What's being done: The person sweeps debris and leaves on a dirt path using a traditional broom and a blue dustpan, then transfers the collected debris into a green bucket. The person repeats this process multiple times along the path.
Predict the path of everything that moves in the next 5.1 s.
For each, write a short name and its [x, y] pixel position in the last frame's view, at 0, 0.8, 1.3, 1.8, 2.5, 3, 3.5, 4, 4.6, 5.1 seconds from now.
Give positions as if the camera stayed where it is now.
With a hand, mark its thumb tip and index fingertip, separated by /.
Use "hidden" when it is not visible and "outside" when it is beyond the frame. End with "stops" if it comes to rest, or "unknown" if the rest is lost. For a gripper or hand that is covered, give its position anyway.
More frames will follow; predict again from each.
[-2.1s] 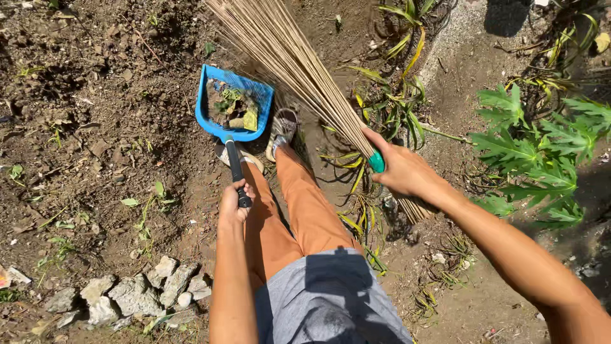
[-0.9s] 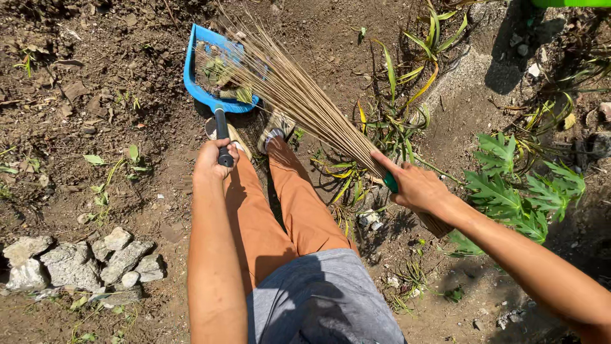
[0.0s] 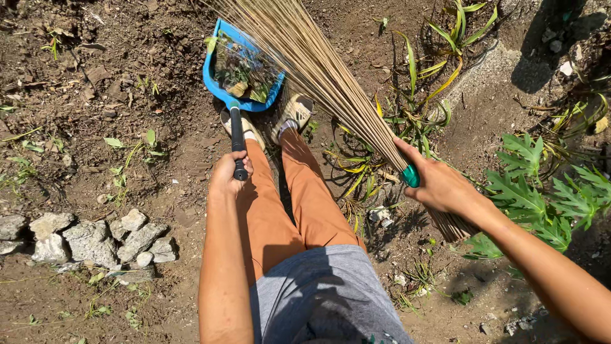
stick broom with green band: [339, 96] [328, 78] [330, 22] [296, 5] [344, 65] [343, 46] [330, 42] [363, 112] [444, 75] [397, 124]
blue dustpan with black handle: [243, 71] [256, 68] [252, 64] [250, 63] [251, 63] [249, 62] [243, 47] [257, 44] outside outside
pile of mixed leaves and debris: [243, 74] [252, 74] [252, 73] [250, 71] [251, 70] [247, 70] [241, 54] [251, 51] [353, 4] [365, 1]
left hand: [246, 149]/[246, 151] [255, 141]/[256, 142] [258, 143]/[257, 143] [262, 135]/[259, 134] [263, 135]/[263, 135] [252, 135]/[254, 138] [244, 106]/[247, 114] [245, 150]/[243, 146] [322, 69]/[319, 72] [325, 36]/[322, 38]
right hand: [404, 193]/[397, 136] [392, 174]/[380, 117] [378, 91]/[358, 35] [356, 72]/[322, 19] [414, 174]/[406, 118] [405, 105]/[378, 73] [369, 124]/[361, 74] [430, 242]/[429, 188] [401, 153]/[430, 124] [388, 242]/[405, 200]

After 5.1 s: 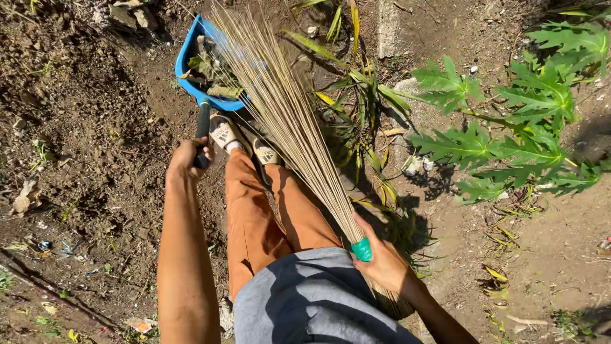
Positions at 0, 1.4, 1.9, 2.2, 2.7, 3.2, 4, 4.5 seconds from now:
stick broom with green band: [305, 153] outside outside outside outside outside outside outside
blue dustpan with black handle: [218, 65] outside outside outside outside outside outside outside
pile of mixed leaves and debris: [215, 72] outside outside outside outside hidden hidden hidden
left hand: [205, 136]/[206, 136] outside outside outside outside outside outside outside
right hand: [357, 263]/[357, 210] outside outside outside outside [328, 21]/outside [337, 62]/[325, 19] [289, 20]/outside

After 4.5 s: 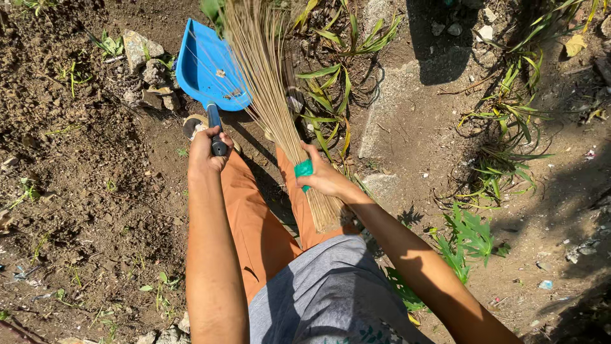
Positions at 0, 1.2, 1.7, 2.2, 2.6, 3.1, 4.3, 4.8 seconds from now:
stick broom with green band: [277, 110] [311, 117] [324, 78] [305, 89] [294, 107] [279, 105] [303, 93] [327, 115]
blue dustpan with black handle: [214, 69] [213, 31] [199, 42] [210, 34] [212, 31] [139, 3] [209, 45] outside
clump of broad green leaves: [214, 13] hidden hidden hidden hidden hidden [229, 57] [222, 26]
left hand: [218, 122]/[220, 125] [213, 106]/[213, 109] [218, 117]/[218, 119] [211, 109]/[210, 110] [218, 109]/[221, 114] [175, 130]/[170, 118] [226, 127]/[225, 130] [199, 145]/[197, 143]
right hand: [300, 182]/[306, 141] [355, 233]/[364, 177] [351, 169]/[360, 116] [334, 179]/[338, 130] [328, 191]/[326, 143] [323, 205]/[319, 150] [322, 187]/[329, 136] [379, 241]/[384, 181]

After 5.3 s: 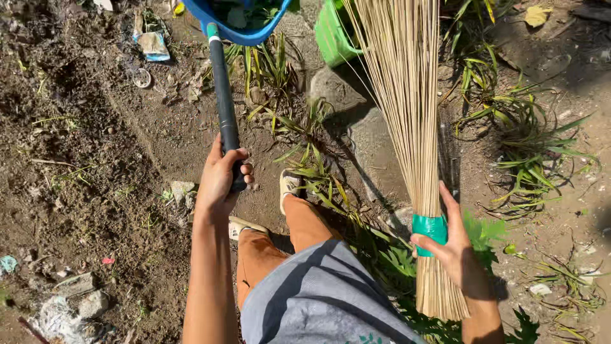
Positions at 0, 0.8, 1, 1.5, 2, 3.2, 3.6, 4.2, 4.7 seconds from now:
stick broom with green band: [411, 119] [430, 128] [357, 118] [200, 89] [190, 149] [113, 40] [121, 36] [133, 30] [161, 78]
blue dustpan with black handle: [237, 11] outside outside [152, 131] [159, 128] [127, 117] [136, 120] [133, 114] [129, 113]
clump of broad green leaves: [246, 13] [363, 25] hidden hidden hidden hidden hidden hidden hidden
clump of dry brown leaves: [194, 86] [194, 86] [194, 86] [194, 86] [166, 138] [167, 132] stops
left hand: [241, 154]/[231, 132] [300, 123]/[276, 85] [213, 142]/[184, 120] [162, 176]/[163, 179] [170, 184]/[174, 184] [141, 168]/[148, 172] [148, 178]/[162, 179] [155, 167]/[160, 170] [145, 170]/[154, 174]
right hand: [414, 238]/[441, 186] [401, 249]/[434, 209] [351, 235]/[378, 185] [211, 152]/[219, 107] [238, 227]/[232, 178] [122, 75]/[100, 18] unknown

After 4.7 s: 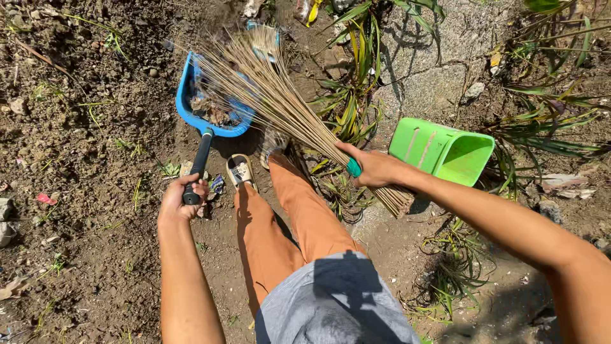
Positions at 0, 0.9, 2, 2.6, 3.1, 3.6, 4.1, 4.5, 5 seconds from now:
stick broom with green band: [296, 117] [344, 126] [347, 95] [299, 135] [320, 81] [324, 122] [289, 110] [307, 118] [289, 119]
blue and white wrapper: [264, 42] [264, 42] [264, 42] [244, 59] [229, 70] [223, 99] [219, 106] [221, 114] [219, 111]
clump of dry brown leaves: [212, 105] [212, 109] [218, 99] [208, 106] [208, 107] [209, 109] [201, 110] stops
left hand: [199, 172]/[200, 174] [203, 182]/[203, 177] [207, 181]/[210, 181] [190, 164]/[193, 169] [193, 168]/[198, 172] [194, 172]/[198, 173] [190, 175]/[196, 173] [197, 182]/[201, 180] [196, 178]/[203, 179]
right hand: [351, 186]/[332, 138] [398, 210]/[393, 159] [385, 181]/[387, 129] [353, 211]/[342, 159] [341, 158]/[348, 111] [398, 204]/[383, 149] [345, 175]/[328, 130] [383, 212]/[368, 156] [342, 185]/[328, 138]

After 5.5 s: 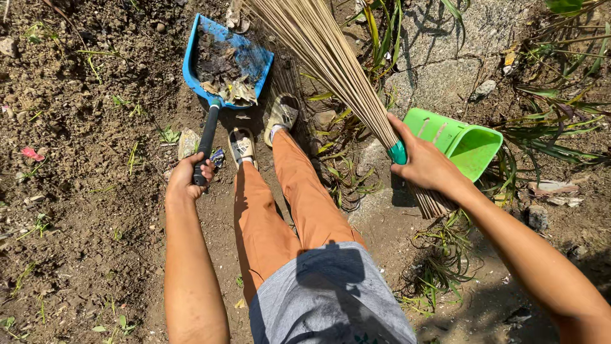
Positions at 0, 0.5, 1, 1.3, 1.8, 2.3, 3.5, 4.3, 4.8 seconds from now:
stick broom with green band: [344, 76] [306, 105] [377, 158] [446, 215] [469, 273] [448, 257] [291, 129] [280, 209] [273, 213]
blue dustpan with black handle: [226, 65] [223, 68] [302, 51] [483, 80] [522, 156] [505, 154] [228, 173] [234, 207] [224, 226]
blue and white wrapper: [239, 90] [239, 92] [302, 84] [433, 96] hidden hidden hidden hidden hidden
clump of dry brown leaves: [215, 73] [213, 77] [289, 53] [475, 77] [519, 160] hidden hidden hidden hidden
left hand: [204, 150]/[207, 151] [207, 149]/[208, 154] [236, 166]/[230, 168] [347, 164]/[343, 156] [414, 195]/[428, 165] [373, 195]/[406, 181] [243, 235]/[245, 240] [255, 275]/[258, 273] [245, 283]/[250, 282]
right hand: [390, 170]/[388, 110] [348, 201]/[350, 150] [356, 288]/[384, 242] [379, 307]/[414, 277] [405, 321]/[426, 306] [393, 306]/[404, 290] [331, 208]/[331, 165] [333, 267]/[325, 229] [309, 258]/[300, 220]

